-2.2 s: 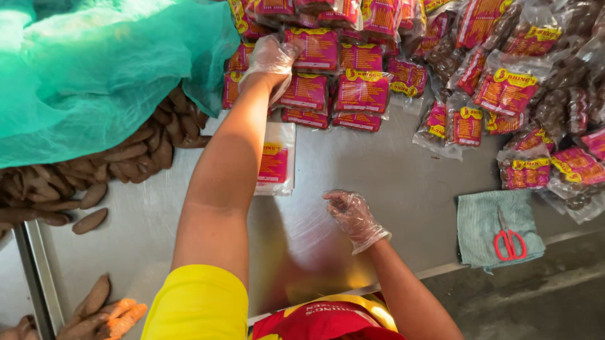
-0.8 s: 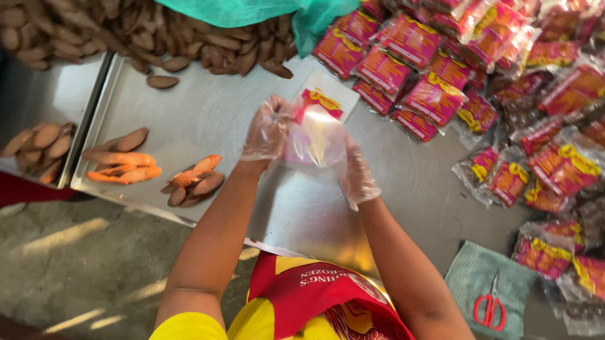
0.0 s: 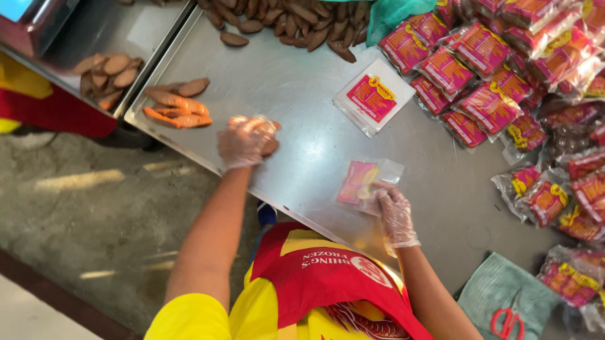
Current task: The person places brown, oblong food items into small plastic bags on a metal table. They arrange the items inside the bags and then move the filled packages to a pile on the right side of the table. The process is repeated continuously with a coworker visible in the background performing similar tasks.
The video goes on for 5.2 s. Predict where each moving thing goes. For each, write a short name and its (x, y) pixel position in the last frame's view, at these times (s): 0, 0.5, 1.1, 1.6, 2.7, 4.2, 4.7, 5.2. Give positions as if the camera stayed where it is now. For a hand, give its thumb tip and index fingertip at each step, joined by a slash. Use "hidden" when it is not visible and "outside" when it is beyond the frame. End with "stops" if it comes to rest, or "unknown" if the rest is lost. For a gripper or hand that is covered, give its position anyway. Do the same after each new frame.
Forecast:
clear plastic bag with pink and yellow label: (367, 184) (348, 203) (364, 211) (357, 217) (397, 206) (398, 207) (398, 206) (394, 202)
left hand: (269, 133)/(257, 124) (322, 168)/(321, 151) (333, 221)/(352, 196) (327, 223)/(356, 192) (341, 189)/(334, 173) (336, 177)/(334, 167) (351, 186)/(344, 188) (369, 217)/(372, 215)
right hand: (379, 192)/(373, 185) (346, 204)/(353, 208) (359, 213)/(365, 218) (356, 209)/(364, 212) (382, 216)/(378, 200) (391, 215)/(393, 193) (391, 216)/(399, 199) (386, 212)/(392, 193)

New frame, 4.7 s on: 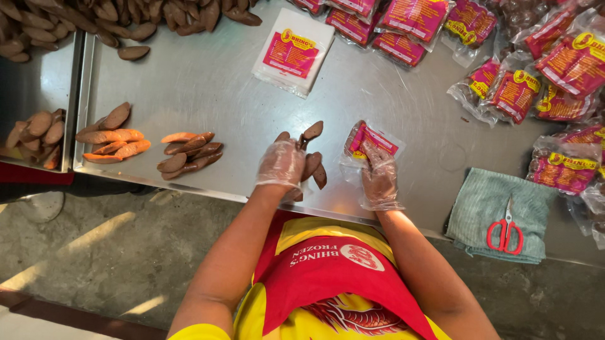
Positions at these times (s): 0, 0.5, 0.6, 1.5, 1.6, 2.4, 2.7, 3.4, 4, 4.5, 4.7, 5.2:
clear plastic bag with pink and yellow label: (371, 148) (366, 145) (363, 144) (360, 148) (360, 149) (360, 149) (371, 147) (373, 169) (361, 164) (366, 157) stops
oblong brown sausage slice: hidden (304, 165) (304, 165) (304, 165) (304, 165) (304, 165) (304, 165) (317, 173) (343, 192) hidden hidden hidden
oblong brown sausage slice: hidden (298, 154) (298, 154) (296, 152) (297, 152) (350, 180) hidden hidden hidden hidden hidden hidden
left hand: (305, 151)/(301, 156) (337, 175)/(342, 170) (343, 180)/(346, 181) (292, 170)/(298, 161) (298, 167)/(298, 169) (338, 188)/(340, 182) (353, 166)/(362, 167) (313, 181)/(322, 170) (337, 198)/(328, 198) (342, 186)/(343, 184) (344, 181)/(348, 178) (345, 175)/(349, 169)
right hand: (366, 162)/(365, 141) (360, 160)/(357, 138) (359, 160)/(356, 141) (362, 174)/(359, 149) (361, 172)/(360, 149) (362, 181)/(361, 155) (361, 186)/(355, 159) (381, 181)/(379, 175) (372, 154)/(361, 148) (337, 173)/(326, 163) stops

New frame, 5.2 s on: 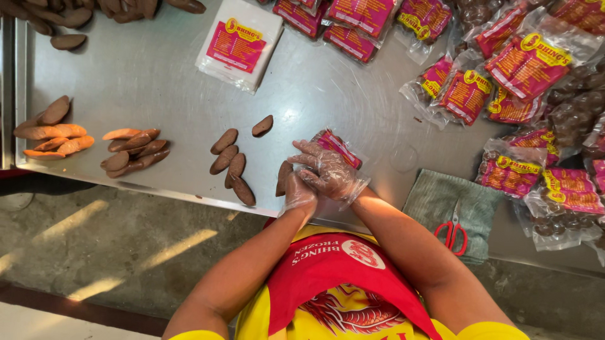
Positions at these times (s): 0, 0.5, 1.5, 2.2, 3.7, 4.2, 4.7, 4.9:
short brown sausage slice: (263, 126) (263, 126) (263, 126) (260, 165) hidden hidden hidden hidden
left hand: (315, 171)/(320, 165) (323, 172)/(323, 166) (321, 204)/(330, 184) (272, 169)/(262, 167) (314, 184)/(305, 184) (317, 172)/(318, 168) (250, 197)/(223, 187) (246, 196)/(230, 179)
right hand: (301, 175)/(292, 160) (304, 174)/(293, 158) (313, 169)/(301, 157) (329, 177)/(327, 166) (326, 179)/(327, 168) (320, 185)/(321, 174) (332, 182)/(332, 173) (321, 190)/(326, 169)

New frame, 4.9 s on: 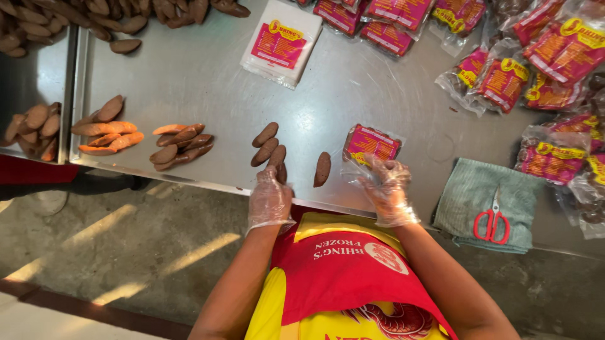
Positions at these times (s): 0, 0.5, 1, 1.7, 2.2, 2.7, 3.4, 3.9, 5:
clear plastic bag with pink and yellow label: (371, 149) (371, 146) (374, 143) (372, 144) (374, 143) (377, 150) (378, 152) (382, 151) (383, 155)
oblong brown sausage slice: (265, 152) (265, 152) (265, 152) (265, 152) (265, 152) (265, 152) (265, 152) (265, 152) (278, 168)
oblong brown sausage slice: (276, 159) (276, 159) (276, 159) (276, 159) (276, 159) (278, 158) (297, 182) (364, 182) hidden
oblong brown sausage slice: (281, 176) (351, 193) hidden hidden hidden hidden hidden hidden hidden
oblong brown sausage slice: (322, 169) (322, 169) (322, 169) (338, 189) hidden hidden hidden hidden hidden
left hand: (288, 185)/(273, 168) (345, 199)/(345, 191) (351, 166)/(351, 158) (331, 206)/(341, 186) (371, 167)/(373, 162) (282, 166)/(281, 156) (299, 193)/(288, 182) (362, 188)/(364, 173) (279, 175)/(281, 167)
right hand: (362, 180)/(367, 159) (356, 167)/(352, 154) (355, 167)/(350, 154) (374, 174)/(372, 155) (371, 173)/(367, 157) (376, 179)/(377, 159) (377, 177)/(377, 155) (379, 178)/(377, 160) (385, 185)/(379, 163)

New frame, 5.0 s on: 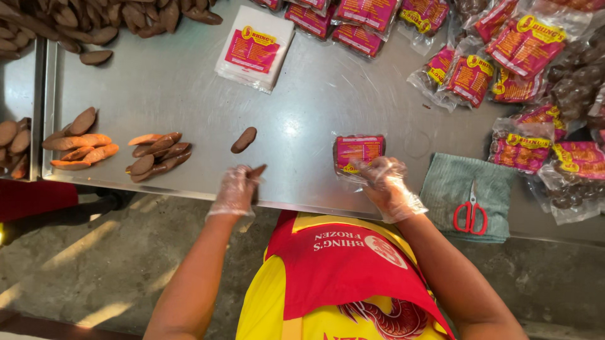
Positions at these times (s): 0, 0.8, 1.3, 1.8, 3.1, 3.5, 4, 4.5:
clear plastic bag with pink and yellow label: (359, 156) (351, 156) (351, 153) (352, 155) (339, 154) stops
left hand: (258, 180)/(260, 172) (341, 183)/(341, 173) (331, 181)/(339, 176) (327, 171)/(330, 146) (322, 174)/(323, 177) (316, 163)/(320, 148) (316, 168)/(319, 153) (325, 205)/(331, 188)
right hand: (363, 185)/(355, 164) (342, 181)/(335, 169) (345, 182)/(339, 164) (351, 178)/(345, 159) (337, 182)/(333, 166) (348, 189)/(346, 152) (353, 187)/(346, 155) (353, 188)/(345, 154)

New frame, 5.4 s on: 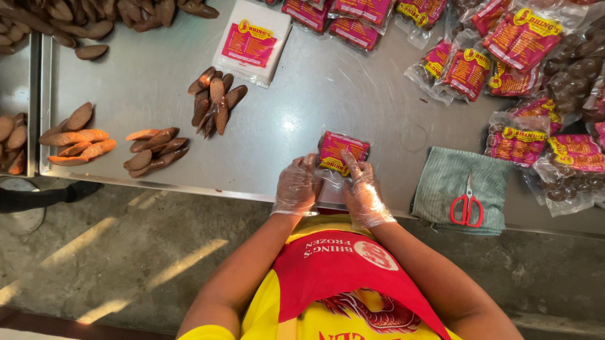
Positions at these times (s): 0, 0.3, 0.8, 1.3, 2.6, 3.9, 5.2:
clear plastic bag with pink and yellow label: (342, 156) (339, 157) (345, 163) (346, 167) (358, 175) (361, 162) outside
left hand: (318, 176)/(314, 154) (309, 188)/(311, 161) (326, 158)/(335, 149) (349, 162)/(355, 163) (350, 156)/(359, 157) (348, 165)/(348, 155) (325, 16)/(326, 24)
right hand: (349, 186)/(343, 153) (348, 189)/(339, 156) (364, 158)/(359, 144) (383, 143)/(386, 124) (372, 156)/(371, 157) (359, 176)/(363, 147) (374, 144)/(369, 136)

